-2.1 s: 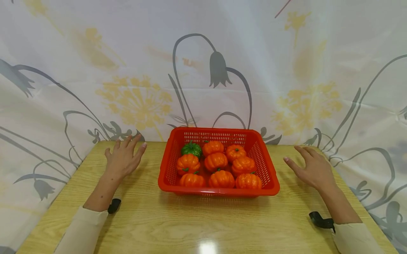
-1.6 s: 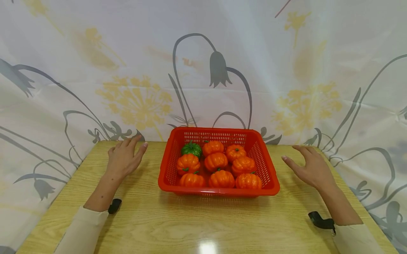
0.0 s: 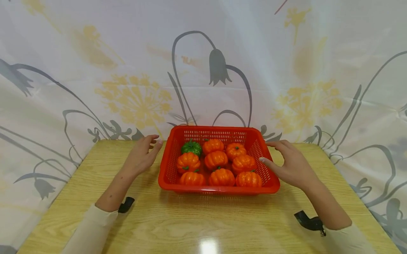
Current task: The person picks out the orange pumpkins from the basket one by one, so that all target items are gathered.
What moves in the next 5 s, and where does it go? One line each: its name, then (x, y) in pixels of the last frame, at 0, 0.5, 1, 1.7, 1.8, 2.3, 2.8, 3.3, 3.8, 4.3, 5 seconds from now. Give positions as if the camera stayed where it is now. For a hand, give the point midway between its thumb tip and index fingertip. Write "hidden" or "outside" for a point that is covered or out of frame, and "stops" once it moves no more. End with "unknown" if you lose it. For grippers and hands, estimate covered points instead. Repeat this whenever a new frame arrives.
orange pumpkin: (244, 164) (244, 164) (244, 164) (244, 164) (244, 164) (242, 164) (241, 163) (245, 157) (254, 149) (265, 140) (275, 137)
left hand: (163, 138) (169, 138) (174, 138) stops
right hand: (264, 152) (255, 153) (244, 151) (240, 156) (239, 157) (238, 160) (238, 159) (243, 154) (251, 148) (263, 139) (278, 135)

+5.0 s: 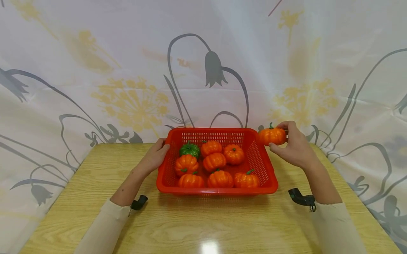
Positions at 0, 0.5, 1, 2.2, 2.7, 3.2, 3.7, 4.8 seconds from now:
orange pumpkin: (272, 137) (276, 140) (276, 145) (271, 149) stops
right hand: (275, 136) (278, 139) (277, 145) (272, 150) (276, 143) (268, 137) (250, 142) (233, 153)

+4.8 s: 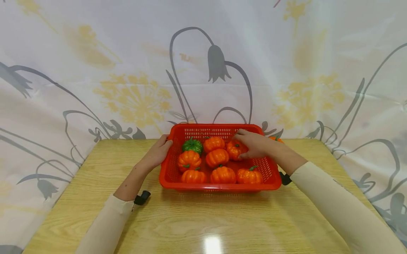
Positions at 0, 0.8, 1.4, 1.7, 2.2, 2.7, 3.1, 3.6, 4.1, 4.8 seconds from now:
orange pumpkin: (237, 150) (236, 148) (242, 141) (246, 136) (256, 134) (272, 133) (283, 134) (294, 133) (299, 137) (297, 144)
right hand: (236, 150) (236, 149) (242, 142) (246, 137) (257, 135) (272, 133) (284, 134) (295, 133) (299, 136) (298, 143)

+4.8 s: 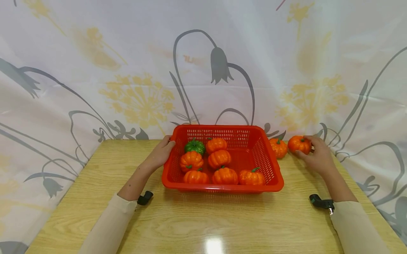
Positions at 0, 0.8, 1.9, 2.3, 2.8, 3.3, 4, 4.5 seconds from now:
right hand: (301, 145) (298, 145) (272, 143) (257, 154) (244, 166) (243, 176) (243, 176) (246, 170)

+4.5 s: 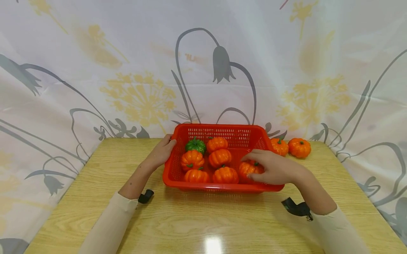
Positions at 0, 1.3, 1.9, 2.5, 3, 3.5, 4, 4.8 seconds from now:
orange pumpkin: (252, 171) (281, 152) (296, 142) (307, 140) (314, 140) (323, 141) (324, 144) (321, 149)
right hand: (247, 170) (275, 152) (291, 141) (304, 136) (312, 137) (323, 138) (325, 141) (324, 147)

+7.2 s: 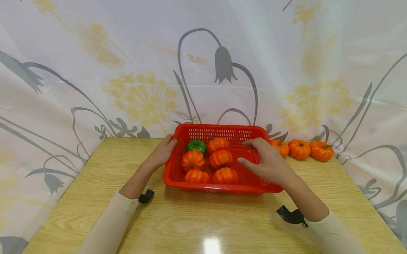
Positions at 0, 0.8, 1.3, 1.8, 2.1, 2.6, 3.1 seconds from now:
orange pumpkin: (226, 176) (225, 177) (226, 177) (228, 176) (231, 175) (238, 174) (247, 170)
right hand: (243, 153) (228, 170) (228, 175) (230, 174) (232, 173) (238, 172) (249, 166)

